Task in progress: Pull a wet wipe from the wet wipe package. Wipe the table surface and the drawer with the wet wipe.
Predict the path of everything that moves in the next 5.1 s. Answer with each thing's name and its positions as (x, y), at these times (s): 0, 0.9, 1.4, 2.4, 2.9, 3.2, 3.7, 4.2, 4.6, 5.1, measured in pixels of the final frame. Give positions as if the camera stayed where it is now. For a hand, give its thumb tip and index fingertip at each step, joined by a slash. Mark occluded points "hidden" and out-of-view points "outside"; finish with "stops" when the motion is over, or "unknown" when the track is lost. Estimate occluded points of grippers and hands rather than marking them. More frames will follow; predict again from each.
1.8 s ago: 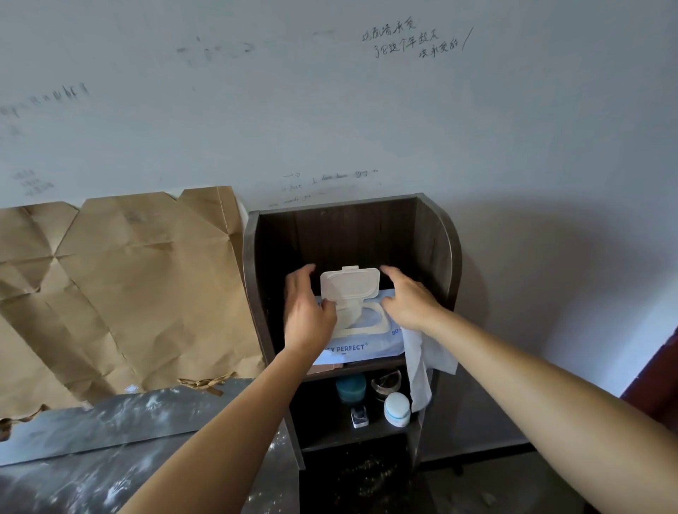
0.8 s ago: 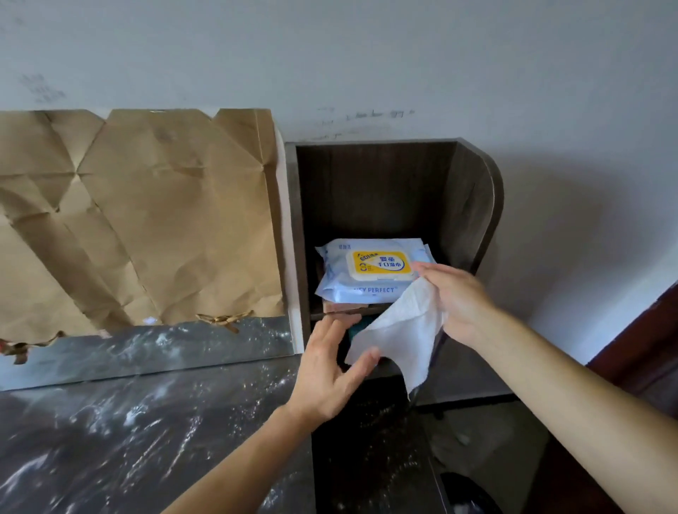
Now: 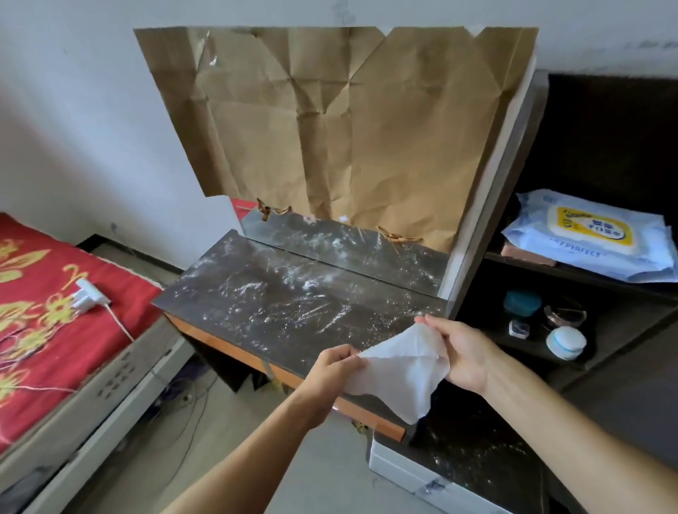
white wet wipe: (403, 371) (175, 330) (179, 282) (179, 280) (162, 278) (176, 289) (177, 277) (213, 233) (223, 234) (212, 245)
left hand: (368, 366)/(361, 375) (144, 292)/(164, 306) (151, 256)/(164, 268) (161, 267)/(163, 276) (148, 279)/(147, 285) (167, 281)/(160, 286) (153, 285)/(150, 290) (176, 275)/(172, 286) (176, 274)/(178, 286) (175, 276)/(171, 283)
right hand: (417, 318)/(407, 321) (208, 309)/(207, 325) (209, 268)/(207, 278) (207, 261)/(210, 266) (169, 278)/(172, 275) (167, 317)/(168, 303) (190, 282)/(188, 270) (215, 240)/(213, 237) (228, 237)/(228, 233) (213, 250)/(211, 247)

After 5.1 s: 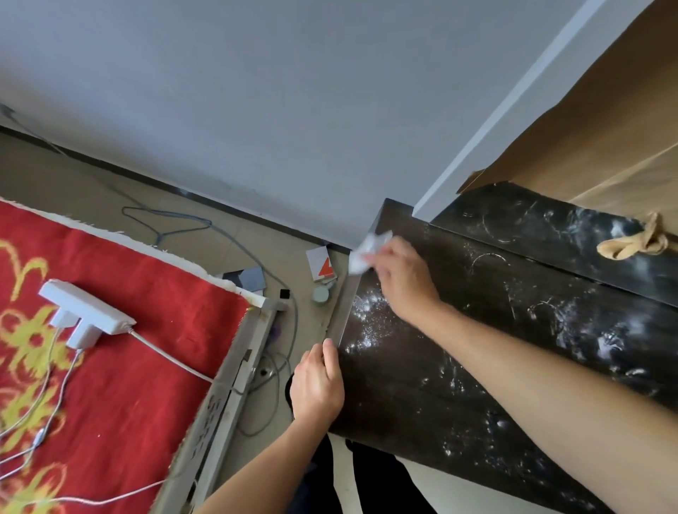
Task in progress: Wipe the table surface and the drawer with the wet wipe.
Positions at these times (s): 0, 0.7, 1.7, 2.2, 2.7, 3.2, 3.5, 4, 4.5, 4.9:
white wet wipe: (367, 252) (366, 253) (361, 286) (341, 334) (344, 430) (423, 225) (426, 235) (414, 313) (408, 365) (476, 258)
left hand: (322, 342)/(330, 369) (322, 338)/(327, 369) (318, 383)/(331, 386) (291, 384)/(296, 379) (345, 293)/(342, 308) (354, 285)/(354, 292) (356, 285)/(359, 304) stops
right hand: (379, 267)/(366, 256) (381, 263)/(368, 253) (373, 296)/(361, 288) (357, 346)/(336, 339) (362, 444)/(333, 436) (442, 239)/(429, 226) (453, 264)/(433, 238) (432, 321)/(420, 318) (439, 362)/(410, 366) (506, 283)/(484, 264)

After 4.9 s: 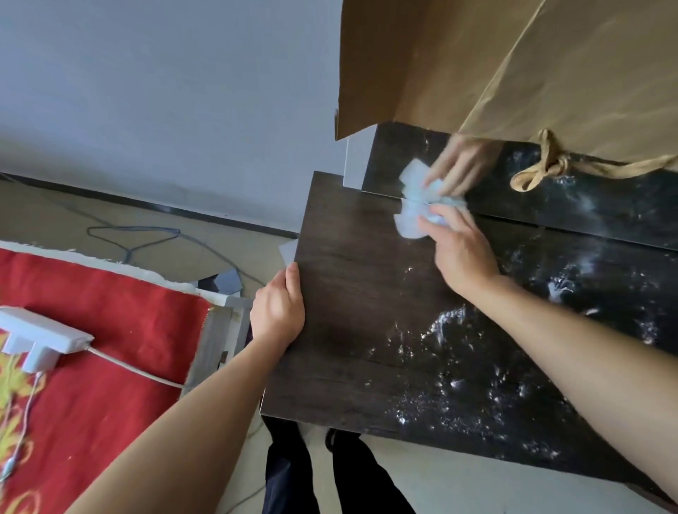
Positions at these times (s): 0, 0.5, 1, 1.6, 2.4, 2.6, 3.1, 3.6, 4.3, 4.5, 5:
white wet wipe: (414, 219) (387, 229) (350, 294) (419, 263) (391, 258) (354, 403) (338, 405) (384, 377) (464, 379) (384, 376) (405, 334)
left hand: (289, 262)/(300, 283) (290, 262)/(297, 276) (290, 263)/(295, 284) (291, 266)/(294, 284) (283, 316)/(284, 329) (282, 317)/(285, 333) (282, 317)/(284, 331) (298, 345)/(291, 307) (302, 354)/(296, 312) stops
right hand: (446, 240)/(423, 224) (403, 248)/(391, 241) (372, 308)/(354, 302) (436, 280)/(422, 271) (409, 283)/(393, 266) (380, 415)/(354, 412) (370, 418)/(338, 407) (409, 415)/(379, 386) (472, 429)/(466, 386) (404, 416)/(393, 378) (427, 363)/(410, 336)

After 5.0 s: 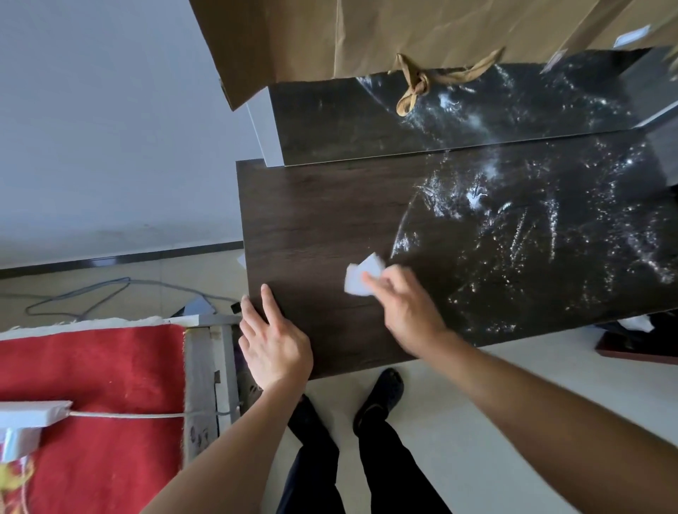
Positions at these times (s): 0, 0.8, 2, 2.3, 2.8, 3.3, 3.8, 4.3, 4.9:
white wet wipe: (363, 276) (362, 282) (412, 206) (460, 162) (453, 157) (462, 153) (388, 176) (394, 316) (452, 368)
left hand: (281, 326)/(263, 292) (281, 326)/(263, 293) (330, 266)/(311, 246) (328, 268)/(309, 245) (329, 267)/(310, 245) (329, 268)/(310, 245) (328, 266)/(311, 245) (305, 295)/(310, 257) (302, 349)/(305, 319)
right hand: (389, 292)/(369, 276) (395, 303)/(369, 285) (431, 236)/(419, 209) (473, 188)/(467, 167) (459, 176)/(455, 158) (464, 164)/(464, 153) (414, 197)/(387, 183) (422, 324)/(397, 318) (483, 393)/(456, 374)

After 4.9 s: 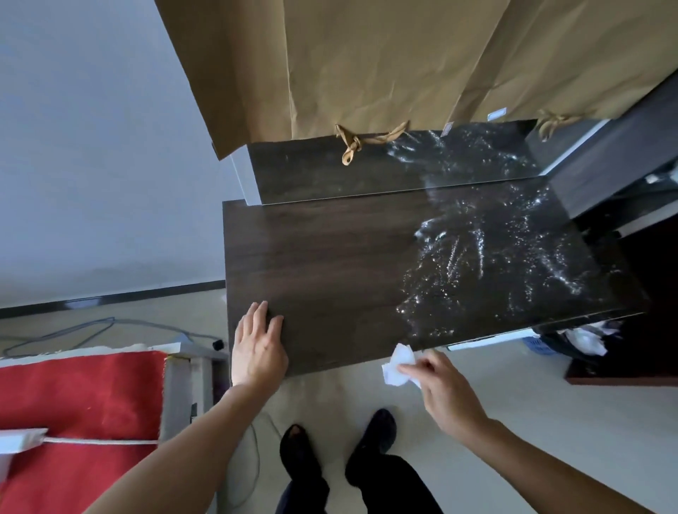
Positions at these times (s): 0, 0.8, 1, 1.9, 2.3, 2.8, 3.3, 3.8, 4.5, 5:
white wet wipe: (399, 366) (461, 198) (390, 224) (410, 193) (414, 247) (439, 244) (443, 240) (388, 305) (465, 301) (418, 250)
left hand: (271, 353)/(274, 328) (349, 305)/(335, 282) (352, 300)/(335, 278) (353, 297)/(335, 277) (355, 295)/(336, 277) (351, 299)/(336, 277) (329, 333)/(315, 312) stops
right hand: (427, 387)/(402, 370) (465, 221)/(456, 202) (404, 251)/(383, 234) (416, 212)/(401, 200) (435, 253)/(415, 255) (459, 260)/(437, 248) (458, 261)/(439, 245) (412, 333)/(385, 318) (477, 328)/(459, 305) (428, 275)/(408, 255)

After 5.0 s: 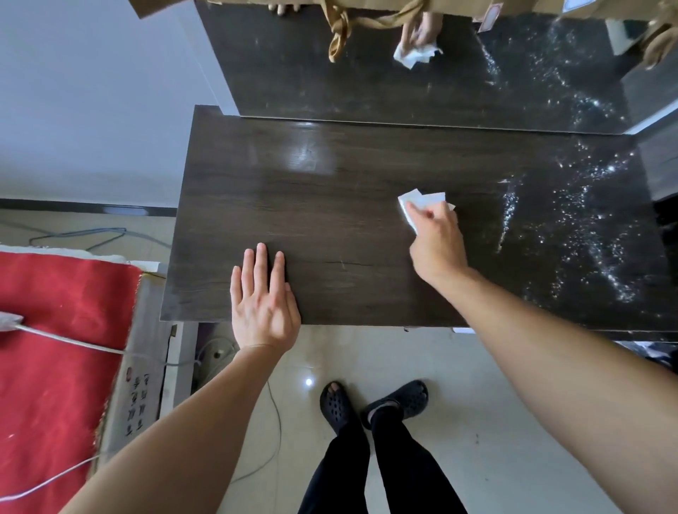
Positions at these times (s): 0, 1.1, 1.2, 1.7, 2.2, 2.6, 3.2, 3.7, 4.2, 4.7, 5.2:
white wet wipe: (422, 205) (432, 287) (488, 257) (523, 194) (533, 162) (481, 198) (442, 214) (453, 226) (462, 231) (517, 294) (580, 306)
left hand: (282, 284)/(274, 256) (366, 271)/(360, 245) (376, 269)/(371, 239) (387, 264)/(370, 241) (388, 265)/(370, 241) (387, 264)/(370, 241) (387, 263)/(370, 242) (386, 264)/(372, 244) (356, 274)/(342, 250) (400, 271)/(391, 244) (492, 268)/(476, 247)
right hand: (427, 239)/(408, 209) (447, 322)/(421, 295) (502, 289)/(475, 263) (536, 228)/(513, 200) (543, 196)/(522, 166) (493, 218)/(476, 212) (465, 233)/(432, 224) (474, 254)/(444, 235) (473, 265)/(452, 237) (520, 314)/(504, 299) (585, 344)/(569, 308)

